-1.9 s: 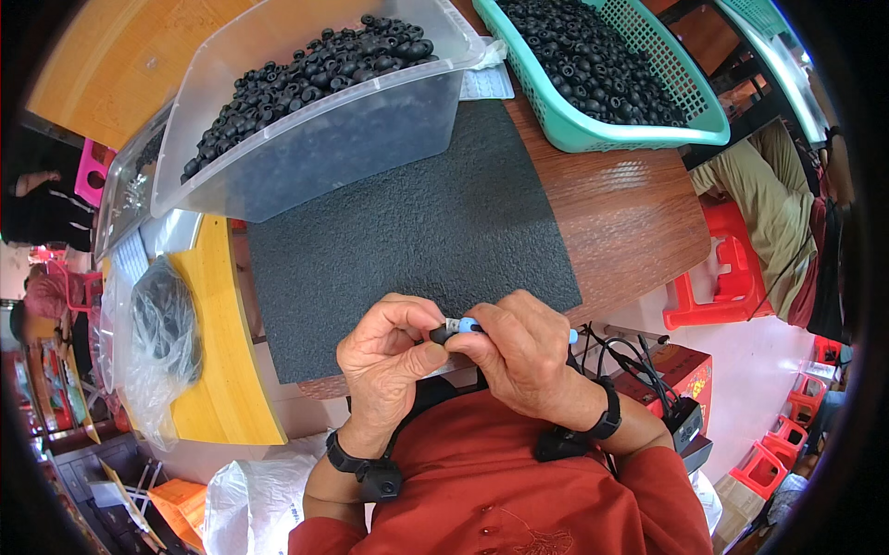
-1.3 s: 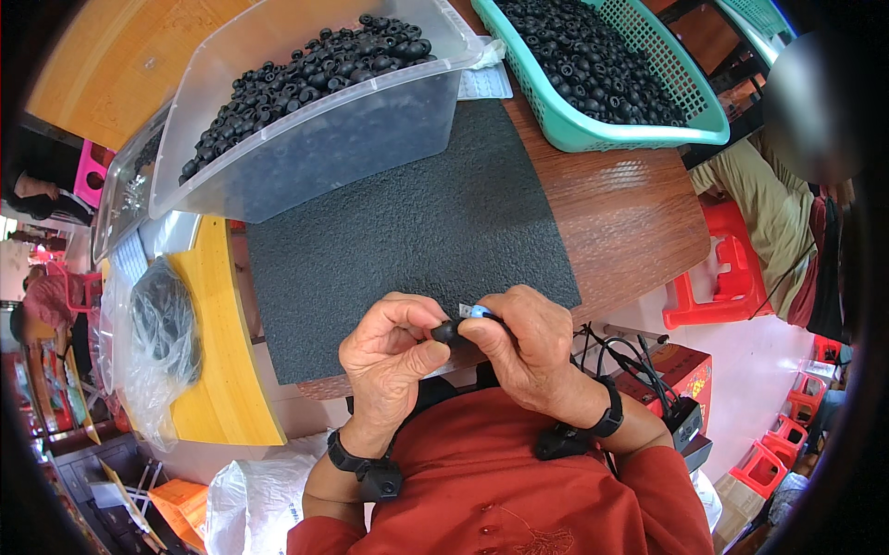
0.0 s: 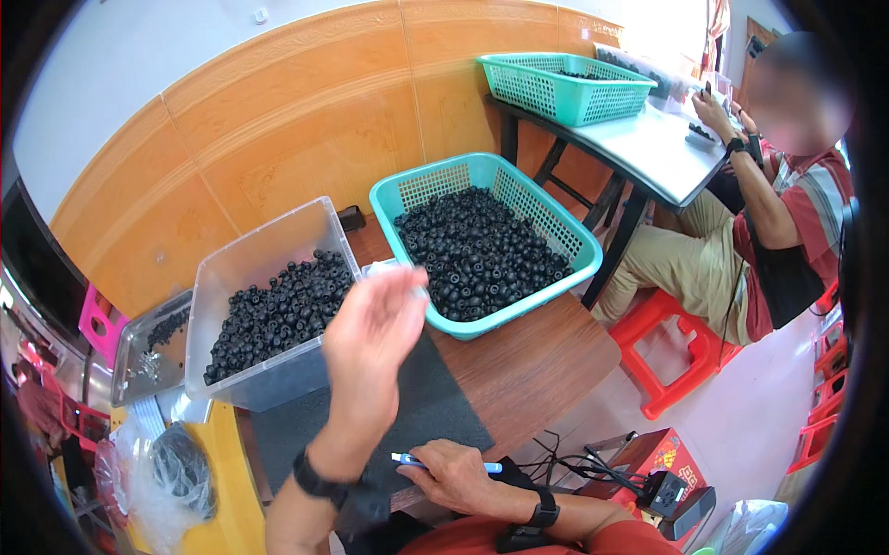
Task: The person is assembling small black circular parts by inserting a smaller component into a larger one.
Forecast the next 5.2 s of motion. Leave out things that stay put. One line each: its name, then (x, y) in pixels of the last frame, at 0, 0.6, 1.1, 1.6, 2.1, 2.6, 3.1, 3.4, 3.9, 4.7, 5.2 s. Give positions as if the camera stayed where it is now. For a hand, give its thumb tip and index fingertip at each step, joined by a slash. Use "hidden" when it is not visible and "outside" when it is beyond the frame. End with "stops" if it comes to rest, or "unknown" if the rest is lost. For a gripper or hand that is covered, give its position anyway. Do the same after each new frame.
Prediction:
blue utility knife: (410, 459) (413, 461) (415, 462) (416, 462) (417, 465) (416, 465) (427, 457) (407, 460) (400, 468) (397, 477) (400, 483)
small black round part: hidden hidden hidden hidden hidden (251, 325) (335, 460) (362, 471) (373, 472) (378, 485) (380, 489)
right hand: (403, 468)/(414, 457) (405, 471)/(417, 464) (409, 471)/(417, 461) (410, 471)/(419, 461) (413, 472)/(421, 463) (412, 473)/(420, 464) (411, 466)/(420, 456) (391, 473)/(401, 457) (388, 477)/(393, 458) (386, 491)/(396, 467) (391, 497)/(405, 476)

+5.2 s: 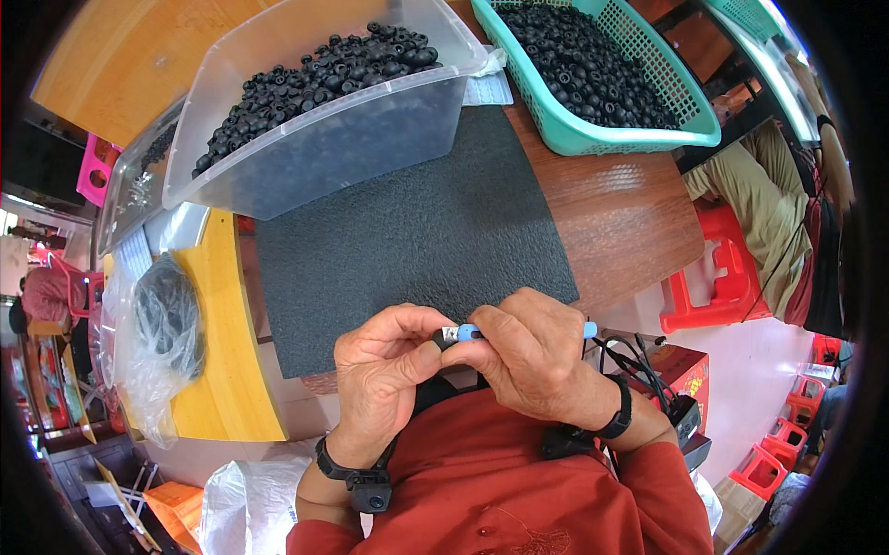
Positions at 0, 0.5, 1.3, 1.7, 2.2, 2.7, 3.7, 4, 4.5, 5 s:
blue utility knife: (469, 333) (491, 324) (484, 325) (492, 322) (486, 320) (482, 323) (524, 288) (520, 291) stops
small black round part: (440, 339) (445, 331) (458, 332) (455, 324) (456, 327) (454, 325) hidden hidden hidden hidden
left hand: (439, 351)/(443, 322) (448, 347)/(440, 314) (448, 335)/(460, 314) (450, 333)/(452, 306) (459, 342)/(449, 310) (463, 337)/(453, 308) (587, 78)/(576, 10) (237, 96)/(242, 80) (255, 111)/(273, 104) (248, 106)/(258, 101)
right hand: (452, 352)/(479, 322) (460, 354)/(492, 313) (462, 343)/(491, 312) (464, 343)/(493, 314) (462, 340)/(489, 309) (466, 334)/(489, 315) (509, 299)/(521, 295) (507, 295)/(519, 293) (500, 298)/(517, 293) (503, 304)/(520, 300)

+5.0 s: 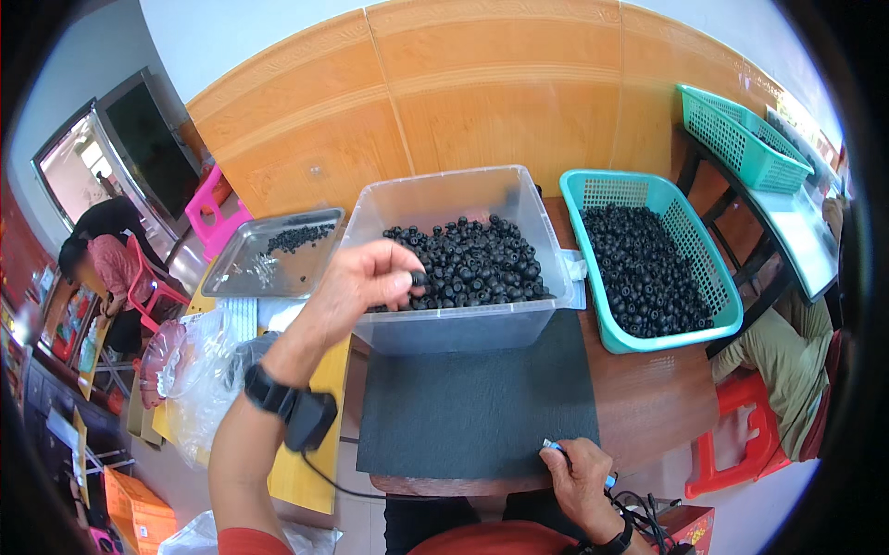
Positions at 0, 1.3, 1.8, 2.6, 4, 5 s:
blue utility knife: (556, 447) (527, 452) (526, 458) (538, 453) (546, 448) (542, 445)
small black round part: (418, 279) (505, 453) (506, 459) (511, 455) hidden hidden
left hand: (415, 280)/(416, 274) (496, 451)/(508, 440) (499, 456)/(510, 450) (505, 455)/(513, 445) (354, 296)/(356, 287) (491, 425)/(510, 423)
right hand: (543, 453)/(556, 452) (509, 466)/(536, 440) (509, 466)/(536, 446) (517, 465)/(544, 441) (536, 457)/(550, 448) (525, 454)/(543, 435)

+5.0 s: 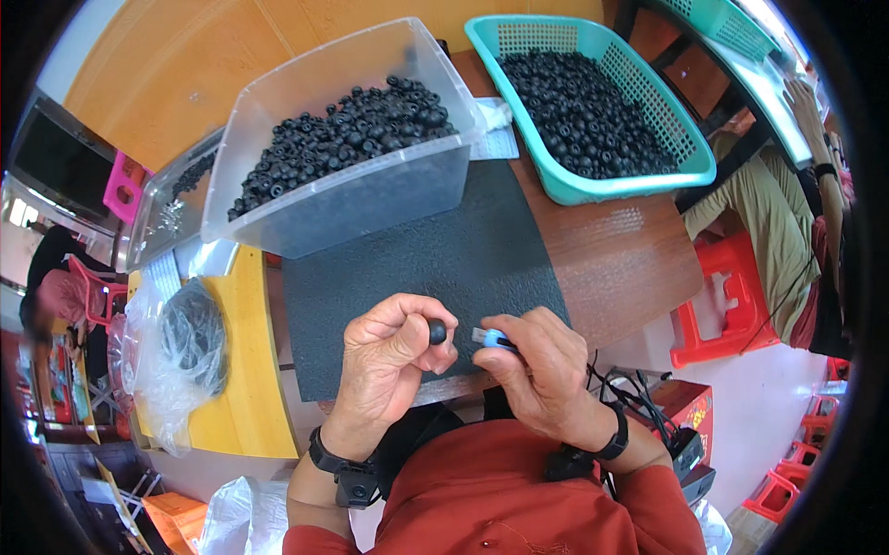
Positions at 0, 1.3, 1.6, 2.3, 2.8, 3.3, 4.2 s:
blue utility knife: (496, 340) (484, 350) (481, 351) (497, 333) (510, 329) stops
small black round part: (435, 332) (458, 351) (458, 348) hidden hidden hidden hidden
left hand: (413, 327)/(445, 318) (445, 351)/(461, 338) (448, 348)/(466, 335) (543, 185)/(544, 164) (348, 134)/(355, 110) (308, 153)/(329, 137) (319, 190)/(317, 163)
right hand: (477, 354)/(495, 326) (467, 363)/(492, 337) (467, 360)/(489, 344) (486, 344)/(503, 333) (495, 339)/(513, 328) stops

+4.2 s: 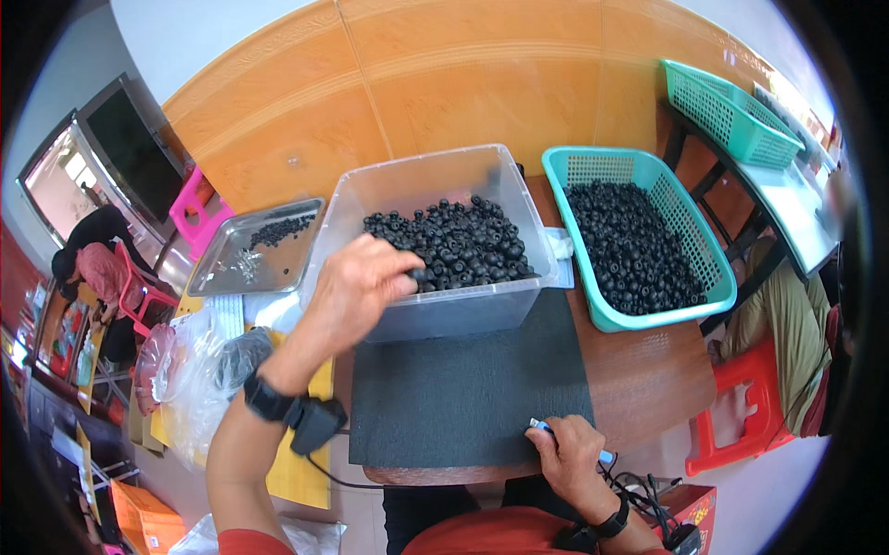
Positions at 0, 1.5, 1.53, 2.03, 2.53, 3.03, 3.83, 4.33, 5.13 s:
blue utility knife: (543, 426) (523, 437) (523, 436) (522, 437) (527, 443) (529, 439) (557, 431) (537, 429) (529, 435)
small black round part: (418, 275) (499, 439) (500, 438) (503, 438) (506, 440) (504, 439) hidden hidden hidden
left hand: (412, 291)/(414, 268) (492, 443)/(503, 427) (492, 442)/(503, 427) (494, 437)/(506, 431) (498, 444)/(511, 435) (498, 442)/(508, 430) (620, 266)/(600, 202) (355, 271)/(363, 259) (371, 271)/(376, 256)
right hand: (529, 433)/(546, 427) (502, 450)/(528, 427) (502, 450)/(528, 427) (506, 446)/(530, 431) (508, 452)/(533, 433) (507, 449)/(534, 429) (540, 440)/(558, 431) (525, 438)/(539, 426) (520, 445)/(533, 433)

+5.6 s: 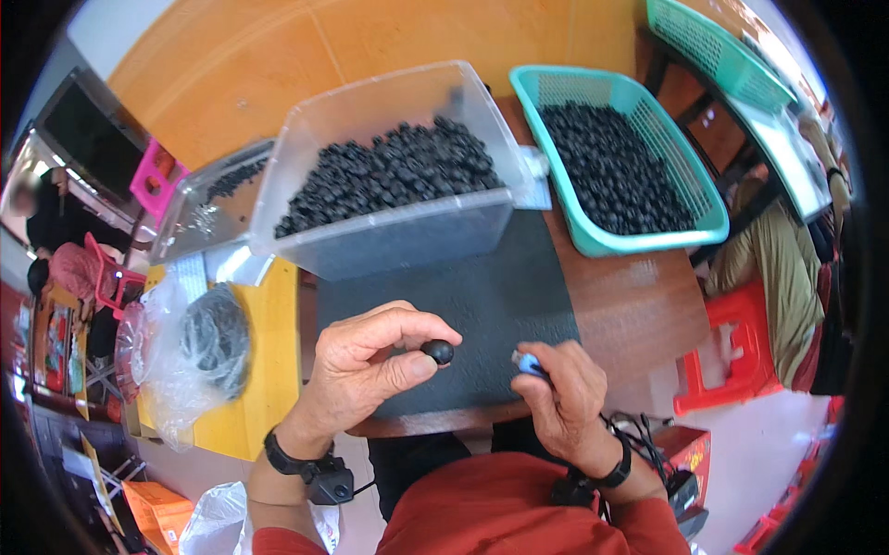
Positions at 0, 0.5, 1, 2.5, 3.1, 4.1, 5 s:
blue utility knife: (531, 365) (507, 382) (508, 384) (532, 373) (545, 372) (531, 371) (542, 347)
small black round part: (438, 351) (482, 386) (484, 384) (503, 369) hidden hidden hidden
small black round part: hidden hidden hidden hidden hidden (375, 182) (479, 324)
left hand: (439, 365)/(445, 337) (475, 397)/(480, 370) (477, 391)/(484, 366) (504, 367)/(505, 350) (543, 215)/(548, 174) (367, 192)/(362, 181) (475, 339)/(473, 319)
right hand: (512, 377)/(529, 351) (498, 394)/(515, 368) (492, 397)/(516, 368) (513, 383)/(535, 375) (529, 381)/(546, 375) (518, 380)/(536, 375) (503, 356)/(527, 336)

